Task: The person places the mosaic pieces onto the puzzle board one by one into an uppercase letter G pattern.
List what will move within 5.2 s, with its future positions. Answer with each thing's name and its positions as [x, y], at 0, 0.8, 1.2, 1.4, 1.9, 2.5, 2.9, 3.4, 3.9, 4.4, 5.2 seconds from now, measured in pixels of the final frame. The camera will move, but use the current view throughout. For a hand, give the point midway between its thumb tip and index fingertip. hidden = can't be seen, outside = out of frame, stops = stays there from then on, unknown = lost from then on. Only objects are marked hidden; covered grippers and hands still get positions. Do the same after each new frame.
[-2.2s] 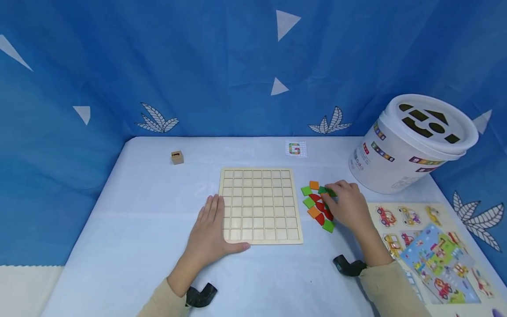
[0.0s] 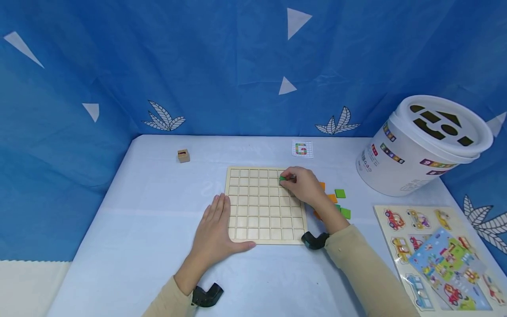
orange square tile: hidden hidden [321, 186] [322, 185] [287, 177] [273, 181] stops
light green square tile: [340, 193] [340, 193] [340, 193] [340, 193] [340, 193] [340, 193] [340, 193] [341, 193] [341, 194] [334, 186] [265, 180]
right hand: [280, 180] [303, 179] [321, 187] [321, 186] [287, 178] [272, 181] [277, 183] [331, 187] [343, 197] [334, 187] [265, 180]

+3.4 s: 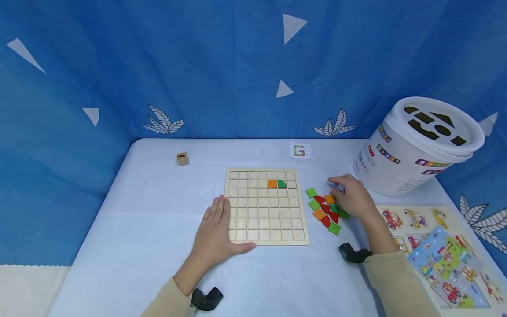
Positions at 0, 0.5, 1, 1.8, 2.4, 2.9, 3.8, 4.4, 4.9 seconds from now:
light green square tile: [338, 194] [339, 194] [332, 186] [263, 181] stops
right hand: [329, 188] [341, 197] [332, 187] [263, 181] [262, 183] [263, 183] [263, 183] [263, 182] [277, 170]

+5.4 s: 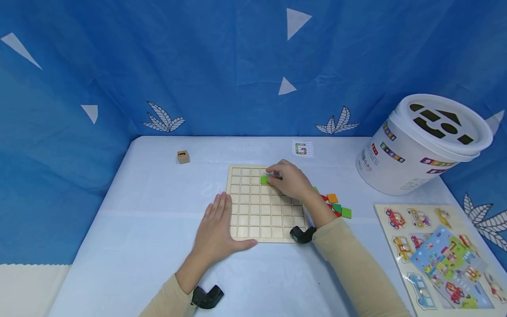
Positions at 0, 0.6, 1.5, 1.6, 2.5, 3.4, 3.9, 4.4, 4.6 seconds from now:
orange square tile: hidden hidden hidden hidden hidden [275, 180] [273, 176] [264, 179] [264, 180]
light green square tile: [265, 180] [266, 180] [256, 175] [255, 177] stops
right hand: [266, 176] [263, 181] [256, 174] [254, 176] [258, 181] [275, 180] [272, 176] [263, 179] [263, 180]

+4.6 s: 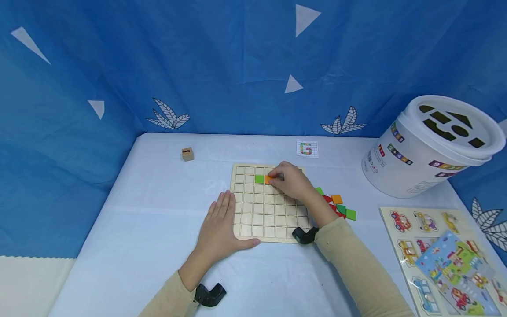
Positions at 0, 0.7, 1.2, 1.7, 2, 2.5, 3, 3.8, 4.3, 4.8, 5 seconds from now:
dark green quarter-circle tile: hidden [288, 180] [287, 177] [277, 177] stops
dark green quarter-circle tile: [341, 209] [341, 209] [341, 209] [341, 209] [341, 209] hidden hidden [340, 207] [339, 199] [316, 191] [299, 187]
right hand: [268, 180] [286, 181] [286, 179] [275, 179] [275, 181] [299, 180] [330, 193] [343, 211] [337, 202] [313, 193] [297, 188]

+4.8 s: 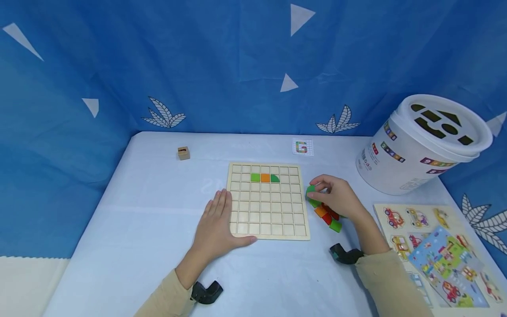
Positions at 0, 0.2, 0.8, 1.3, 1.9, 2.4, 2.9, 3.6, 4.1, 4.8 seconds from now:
dark green quarter-circle tile: [311, 188] [294, 184] [253, 174] [246, 176] stops
light green square tile: [313, 190] [313, 190] [313, 190] [313, 190] [313, 190] [313, 190] [313, 190] [314, 187] [283, 176] [246, 182]
right hand: [309, 191] [293, 186] [250, 176] [244, 178] [245, 178] [272, 172] [309, 184] [314, 188] [284, 175] [245, 183]

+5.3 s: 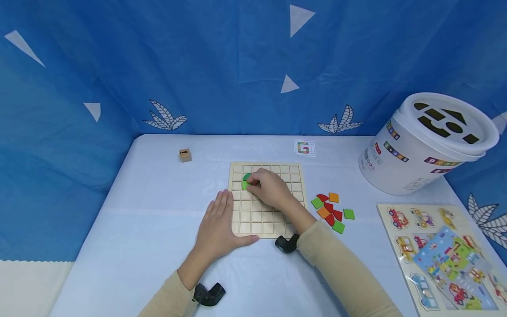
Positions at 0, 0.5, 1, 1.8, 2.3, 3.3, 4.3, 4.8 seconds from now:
orange square tile: [334, 197] [334, 197] [334, 195] [335, 192] [302, 182] [249, 192] stops
right hand: [245, 187] [268, 187] [319, 190] [334, 195] [302, 183] [247, 193] [256, 195] [305, 198]

